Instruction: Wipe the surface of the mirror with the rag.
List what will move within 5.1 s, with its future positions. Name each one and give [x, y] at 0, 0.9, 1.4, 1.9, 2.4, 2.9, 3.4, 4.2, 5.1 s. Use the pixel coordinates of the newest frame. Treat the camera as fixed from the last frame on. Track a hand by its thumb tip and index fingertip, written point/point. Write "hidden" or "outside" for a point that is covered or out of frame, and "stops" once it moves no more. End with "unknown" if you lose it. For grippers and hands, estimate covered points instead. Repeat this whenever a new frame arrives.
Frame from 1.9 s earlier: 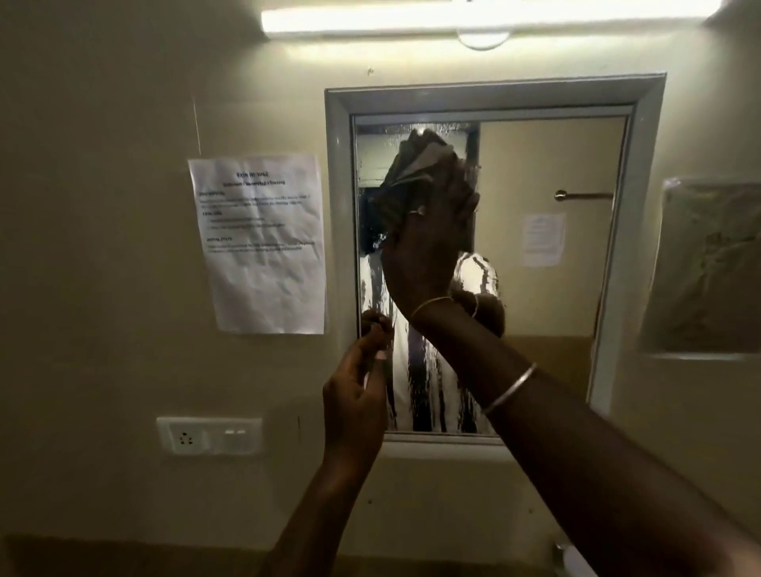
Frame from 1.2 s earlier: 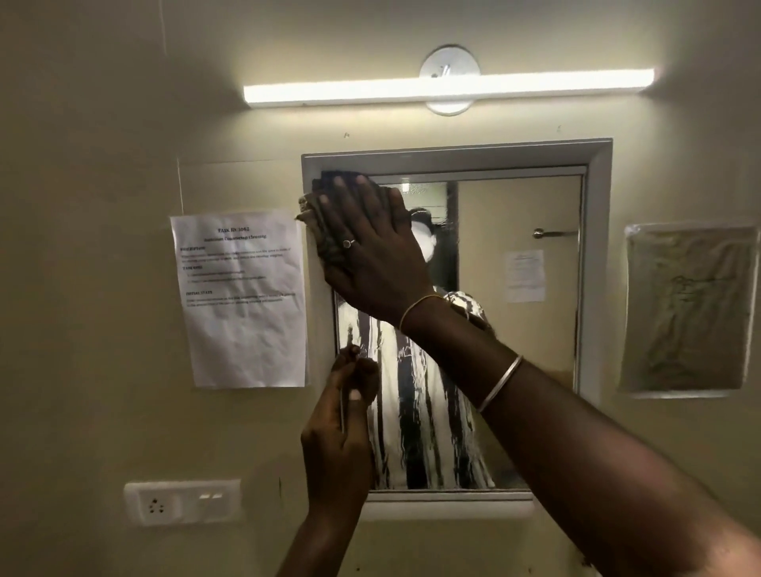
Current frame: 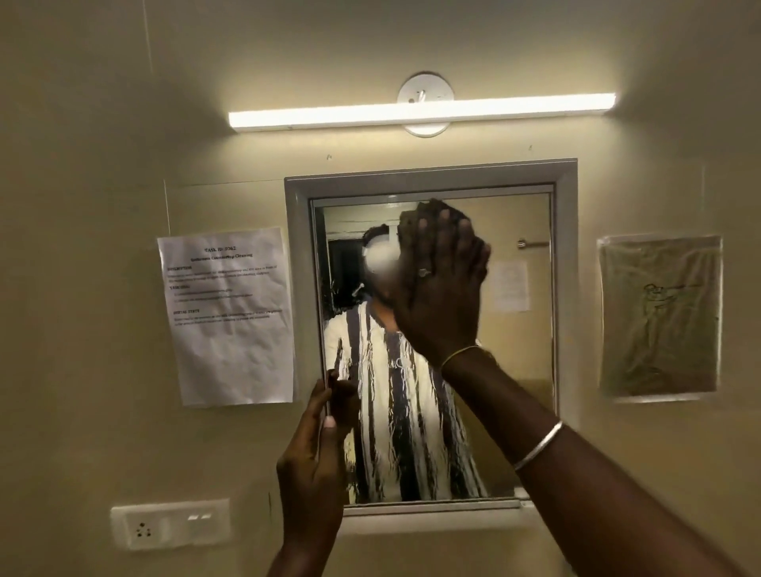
dark checked rag: [438, 236] [474, 276] [494, 290] [343, 333] [490, 353] [446, 378] [356, 407] [491, 435] [465, 465]
left hand: [330, 421]/[325, 384] [350, 406]/[319, 366] [334, 377]/[307, 338] [297, 375]/[294, 341] [311, 386]/[302, 351] [304, 378]/[296, 346] [302, 377]/[299, 346] [307, 379]/[300, 347] [320, 404]/[305, 370]
right hand: [397, 269]/[431, 220] [441, 310]/[464, 256] [458, 315]/[499, 272] [316, 372]/[323, 319] [458, 382]/[487, 333] [409, 406]/[437, 358] [338, 450]/[331, 401] [450, 454]/[498, 417] [440, 498]/[451, 450]

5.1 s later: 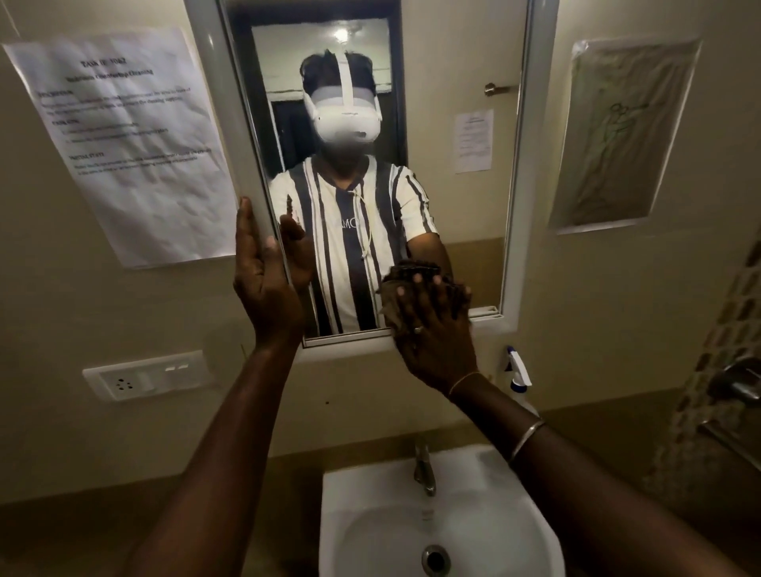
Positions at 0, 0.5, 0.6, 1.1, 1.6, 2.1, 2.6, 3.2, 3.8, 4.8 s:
dark checked rag: [421, 294] [380, 311] [348, 317] [313, 301] [286, 192] [253, 68] outside outside outside outside
left hand: [270, 239]/[248, 207] [255, 248]/[244, 216] [248, 242]/[245, 213] [238, 246]/[244, 218] [205, 190]/[210, 159] [193, 113]/[190, 76] [161, 15]/outside outside outside outside
right hand: [399, 323]/[409, 282] [361, 348]/[358, 307] [336, 357]/[325, 318] [293, 340]/[281, 301] [260, 240]/[252, 188] [224, 131]/[212, 54] [194, 54]/outside [255, 11]/outside outside outside

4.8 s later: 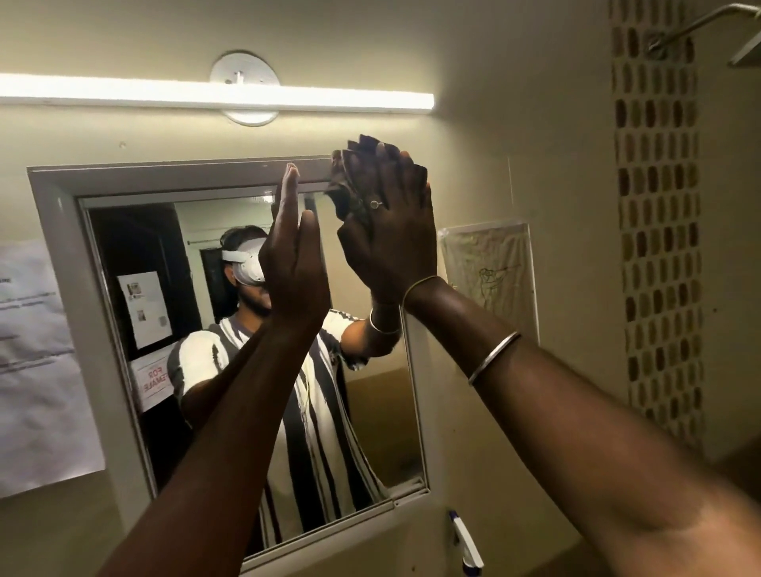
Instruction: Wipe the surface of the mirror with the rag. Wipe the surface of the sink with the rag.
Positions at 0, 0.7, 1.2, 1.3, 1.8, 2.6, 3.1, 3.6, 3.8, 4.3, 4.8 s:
dark checked rag: [371, 176] [392, 285] [404, 368] [406, 377] [416, 438] [395, 494] [325, 532] outside outside outside outside
left hand: [308, 215]/[288, 179] [340, 298]/[326, 259] [360, 369]/[353, 330] [363, 378]/[356, 338] [382, 443]/[374, 403] [348, 512]/[348, 470] [275, 556]/[287, 513] outside/[204, 568] outside outside outside
right hand: [353, 210]/[369, 156] [371, 317]/[389, 271] [386, 396]/[398, 356] [389, 405]/[399, 365] [402, 475]/[409, 428] [379, 519]/[431, 493] [296, 559]/[353, 521] outside/[249, 572] outside outside outside

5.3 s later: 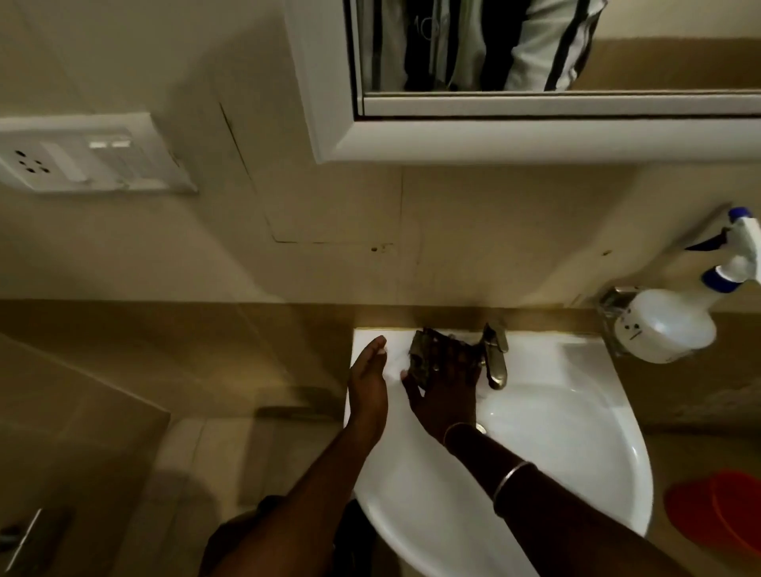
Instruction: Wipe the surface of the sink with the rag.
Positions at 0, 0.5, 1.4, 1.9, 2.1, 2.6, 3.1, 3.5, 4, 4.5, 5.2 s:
dark checked rag: [440, 356] [370, 353] [370, 364] [348, 427] [351, 459] [386, 540] outside outside outside [611, 487] [588, 366]
left hand: [381, 353]/[385, 340] [340, 371]/[341, 354] [330, 381]/[332, 369] [321, 422]/[332, 408] [325, 445]/[330, 429] [341, 499]/[332, 480] [399, 496]/[400, 475] [460, 502]/[460, 483] [516, 510]/[516, 495] [571, 508]/[565, 494] [558, 487]/[562, 479]
right hand: [404, 376]/[443, 340] [345, 376]/[352, 340] [344, 385]/[360, 345] [334, 452]/[338, 408] [340, 489]/[333, 444] outside/[375, 529] outside/[444, 555] outside/[487, 575] [614, 573]/[605, 567] [608, 488]/[617, 489] [581, 386]/[584, 355]

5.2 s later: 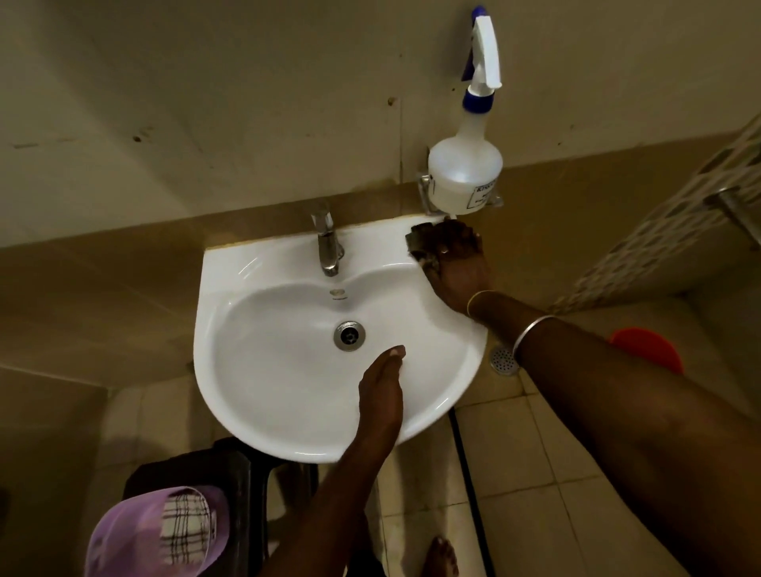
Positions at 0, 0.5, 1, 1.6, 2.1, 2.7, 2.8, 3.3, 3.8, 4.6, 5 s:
dark checked rag: [435, 242] [363, 241] [380, 249] [272, 268] [300, 270] [357, 221] [349, 224] [319, 229] [340, 241] [334, 248] [328, 251]
left hand: [395, 354]/[405, 347] [345, 357]/[357, 347] [314, 346]/[323, 334] [243, 348]/[254, 335] [253, 344]/[264, 331] [273, 333]/[285, 321] [267, 330]/[279, 319] [267, 311]/[279, 300] [264, 308]/[275, 295] [261, 317]/[273, 304] [255, 324]/[266, 309]
right hand: [430, 262]/[433, 232] [345, 261]/[349, 233] [359, 273]/[381, 236] [260, 290]/[261, 258] [299, 291]/[292, 263] [351, 218]/[352, 226] [338, 217]/[339, 231] [333, 197]/[321, 209] [353, 234]/[336, 223] [335, 239]/[329, 230] [292, 276]/[300, 255]

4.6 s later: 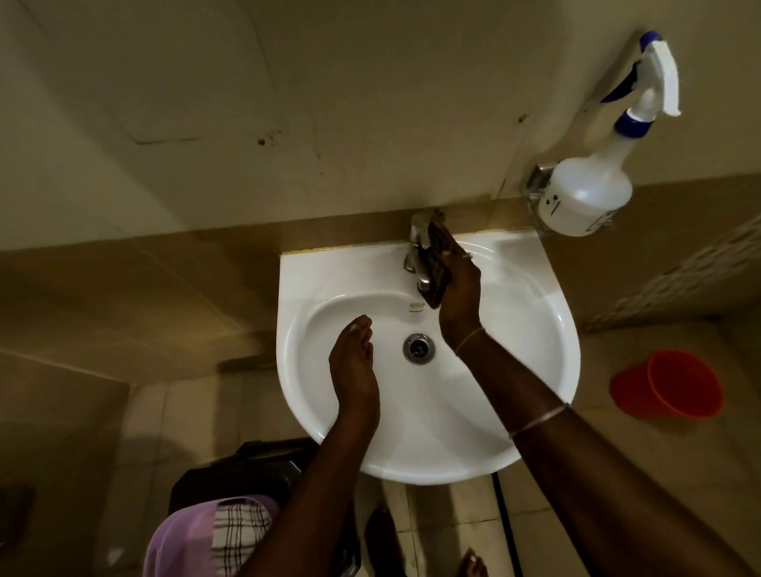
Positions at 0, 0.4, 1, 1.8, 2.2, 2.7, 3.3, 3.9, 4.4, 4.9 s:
dark checked rag: [436, 262] [429, 265] [414, 247] [380, 260] [309, 317] [366, 327] [358, 312] [329, 337] [338, 398] [436, 434]
left hand: [358, 329]/[368, 316] [350, 336]/[360, 321] [345, 341]/[356, 326] [327, 312]/[336, 299] [267, 327]/[279, 313] [279, 324]/[286, 311] [278, 319]/[290, 304] [269, 334]/[280, 314] [309, 362]/[317, 346] [390, 387]/[391, 373]
right hand: [441, 253]/[431, 244] [392, 288]/[396, 267] [407, 290]/[404, 261] [366, 270]/[358, 252] [298, 336]/[303, 304] [375, 305]/[361, 315] [336, 313]/[335, 320] [289, 311]/[327, 310] [310, 434]/[320, 379] [421, 460]/[411, 430]

